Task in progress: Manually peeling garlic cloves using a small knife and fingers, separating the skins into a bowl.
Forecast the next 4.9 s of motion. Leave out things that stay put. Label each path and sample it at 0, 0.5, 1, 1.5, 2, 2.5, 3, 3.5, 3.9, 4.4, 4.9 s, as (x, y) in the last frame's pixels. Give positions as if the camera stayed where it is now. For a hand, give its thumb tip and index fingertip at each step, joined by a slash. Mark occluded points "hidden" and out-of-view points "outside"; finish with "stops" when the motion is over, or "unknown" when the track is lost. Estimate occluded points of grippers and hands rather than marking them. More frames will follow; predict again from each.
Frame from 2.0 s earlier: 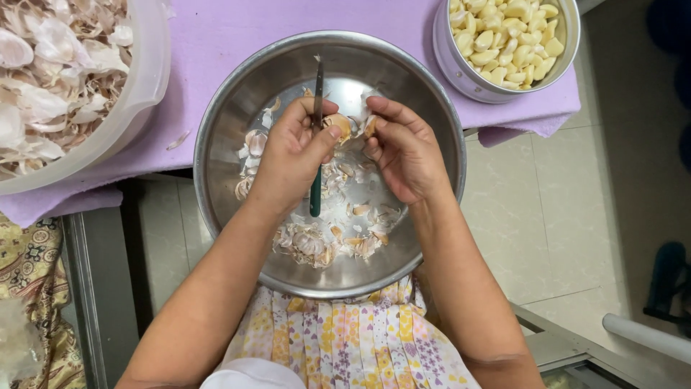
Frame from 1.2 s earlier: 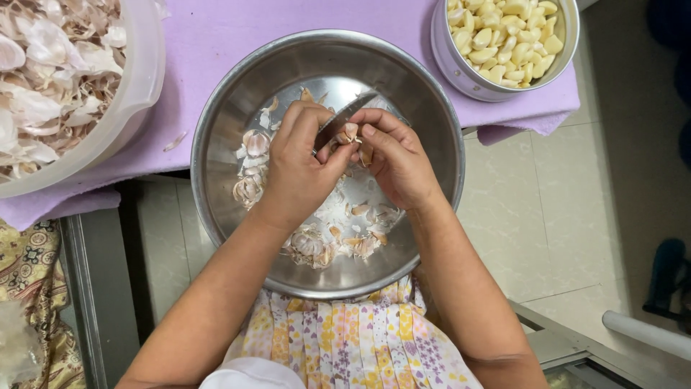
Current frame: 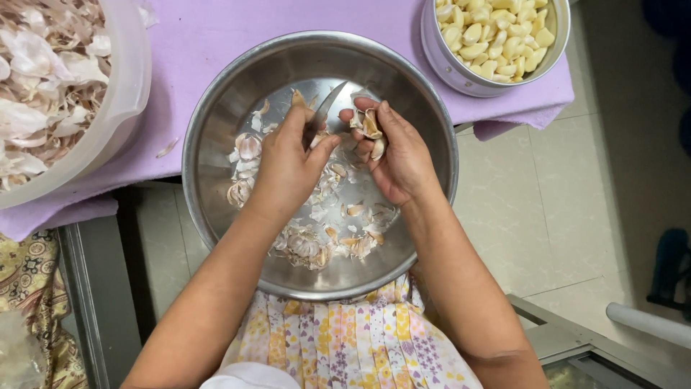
small green-handled knife: (307, 140) (308, 146) (300, 135) (310, 140) (325, 152) (324, 150) (290, 127) (329, 155) (327, 158) (320, 157) (312, 140)
plump garlic clove: (368, 123) (329, 134) (329, 128) (353, 120) (360, 116) (355, 119) (357, 126) (366, 117) (365, 119) (368, 119) (351, 127)
small garlic clove: (377, 148) (356, 124) (349, 163) (342, 208) stops
left hand: (336, 140)/(317, 128) (324, 129)/(327, 114) (325, 124)/(321, 107) (332, 129)/(334, 96) (344, 145)/(356, 110) (346, 142)/(362, 118) (306, 109)/(313, 81) (347, 147)/(358, 112) (350, 148)/(366, 113) (343, 147)/(365, 120) (327, 128)/(342, 96)
right hand: (378, 105)/(357, 101) (357, 132)/(351, 102) (354, 119)/(342, 110) (359, 125)/(347, 101) (367, 120)/(355, 98) (364, 126)/(353, 100) (365, 129)/(350, 100) (376, 117)/(362, 94) (374, 117)/(358, 97) (372, 120)/(356, 101) (363, 128)/(353, 105)

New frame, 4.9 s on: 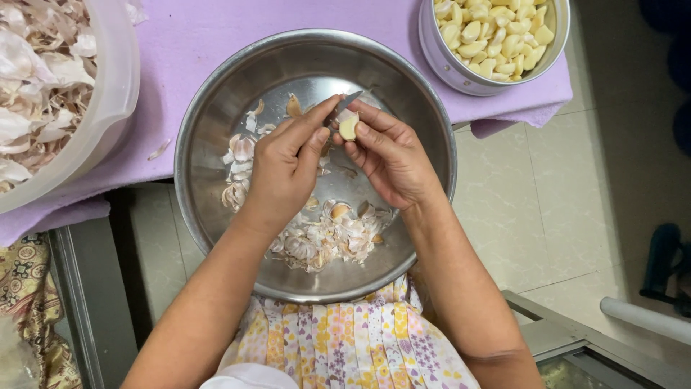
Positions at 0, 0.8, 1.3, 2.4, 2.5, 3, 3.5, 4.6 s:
small green-handled knife: (308, 140) (318, 150) (324, 151) (319, 150) (321, 150) (315, 144) (322, 153) (327, 159)
plump garlic clove: (348, 126) (364, 112) (360, 116) (354, 122) (354, 124) (349, 121) (357, 115) (370, 113)
left hand: (322, 129)/(338, 96) (334, 144)/(343, 101) (338, 147)/(353, 110) (334, 137)/(351, 103) (335, 138)/(353, 105) (329, 131)/(346, 97) (338, 138)/(355, 107) (346, 154)/(357, 109)
right hand: (359, 127)/(349, 104) (373, 120)/(365, 97) (368, 125)/(361, 107) (356, 123)/(362, 108) (356, 124)/(362, 107) (361, 127)/(365, 108) (357, 123)/(362, 100) (378, 126)/(373, 96)

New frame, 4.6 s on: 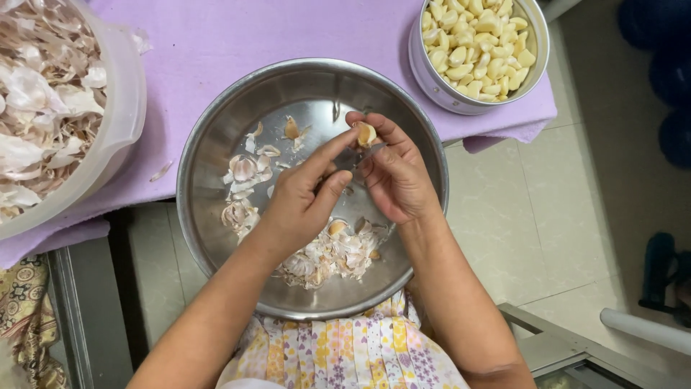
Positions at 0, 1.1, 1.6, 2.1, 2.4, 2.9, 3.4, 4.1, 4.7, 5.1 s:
small green-handled knife: (325, 178) (323, 171) (323, 172) (322, 172) (323, 173) (322, 180) (322, 177) (298, 175) (297, 172) (294, 166)
small garlic clove: (336, 228) (336, 228) (336, 228) (336, 228) (336, 228) (336, 228) (336, 228) (336, 228) (336, 228) (340, 196)
left hand: (343, 174)/(353, 132) (329, 159)/(345, 126) (333, 167)/(339, 124) (331, 158)/(351, 124) (329, 162)/(348, 127) (328, 162)/(345, 129) (327, 158)/(346, 124) (304, 145)/(314, 112) (308, 144)/(309, 111) (302, 140)/(298, 113)
right hand: (373, 147)/(368, 118) (364, 144)/(366, 120) (356, 150)/(363, 123) (357, 151)/(365, 130) (358, 149)/(364, 127) (360, 145)/(362, 123) (348, 151)/(361, 123) (382, 127)/(378, 104) (537, 57)/(530, 41) (337, 233)/(326, 225)

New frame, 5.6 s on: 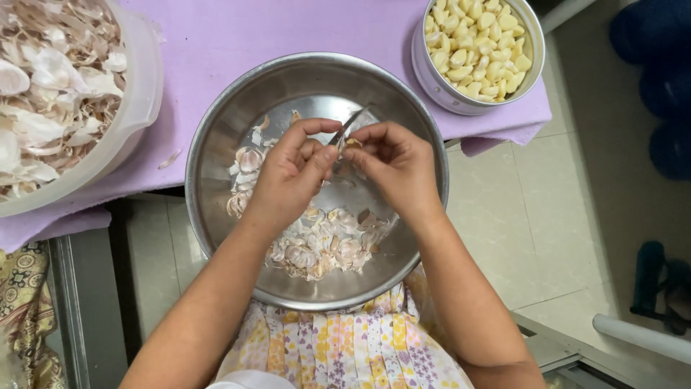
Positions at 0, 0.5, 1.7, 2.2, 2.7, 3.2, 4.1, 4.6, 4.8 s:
small green-handled knife: (318, 162) (317, 161) (303, 155) (319, 161) (322, 160) (322, 157) (311, 157) (319, 158) (319, 157)
small garlic clove: (352, 144) (348, 127) (363, 126) (353, 122) stops
left hand: (333, 148)/(336, 126) (334, 152)/(344, 122) (314, 135)/(318, 105) (340, 153)/(348, 118) (339, 153)/(347, 120) (338, 148)/(350, 120) (322, 144)/(329, 108) (338, 148)/(352, 115) (335, 147)/(349, 117)
right hand: (341, 157)/(353, 137) (341, 135)/(354, 124) (361, 130)/(368, 116) (350, 137)/(361, 112) (347, 139)/(358, 110) (349, 142)/(357, 119) (360, 131)/(359, 110) (352, 135)/(355, 124) (354, 134)/(356, 124)

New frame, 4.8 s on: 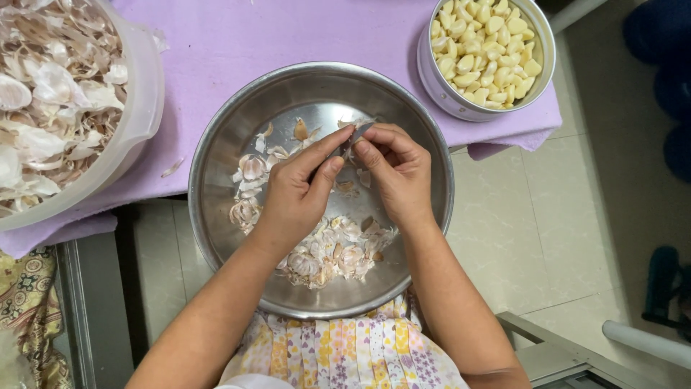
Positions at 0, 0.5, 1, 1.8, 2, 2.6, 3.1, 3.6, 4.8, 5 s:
small green-handled knife: (322, 168) (324, 181) (304, 168) (325, 171) (326, 175) (325, 185) (333, 172) (330, 179) (287, 158) (294, 164)
small garlic clove: (357, 135) (363, 137) (369, 131) (362, 142) (362, 138) (374, 129) (373, 130) (369, 136) hidden hidden
garlic clove with loose papery husk: (327, 171) (327, 171) (327, 171) hidden hidden hidden hidden hidden (326, 169) (349, 142)
left hand: (338, 157)/(353, 127) (335, 154)/(344, 127) (314, 143)/(317, 109) (339, 159)/(355, 134) (337, 160)/(351, 136) (346, 171)/(361, 147) (344, 162)/(352, 124) (340, 160)/(353, 131) (289, 131)/(293, 105) (306, 141)/(312, 117)
right hand: (357, 142)/(360, 132) (356, 141)/(361, 127) (372, 132)/(367, 119) (360, 141)/(357, 115) (360, 141)/(358, 112) (376, 131)/(382, 109) (375, 135)/(378, 115) (374, 139)/(374, 114) (330, 173)/(321, 157) (345, 142)/(344, 120)

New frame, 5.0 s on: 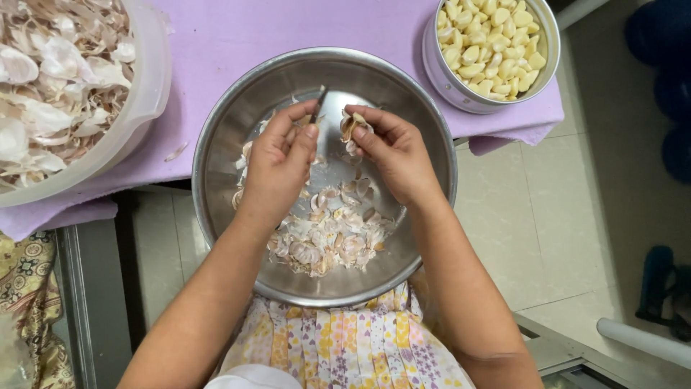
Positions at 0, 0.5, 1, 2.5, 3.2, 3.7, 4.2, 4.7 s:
small green-handled knife: (298, 151) (313, 157) (300, 147) (306, 161) (290, 151) (328, 151) (338, 157) (333, 155)
garlic clove with loose papery husk: (353, 130) (347, 134) (353, 132) (343, 139) (354, 150) (367, 130) stops
left hand: (311, 128)/(317, 104) (349, 149)/(337, 123) (326, 127)/(322, 128) (338, 142)/(338, 132) (317, 121)/(327, 129) (341, 147)/(350, 108) (357, 150)/(366, 108) (347, 142)/(362, 110)
right hand: (350, 130)/(348, 109) (351, 136)/(347, 113) (357, 131)/(354, 108) (347, 139)/(342, 123) (359, 145)/(342, 136) (376, 131)/(364, 112) stops

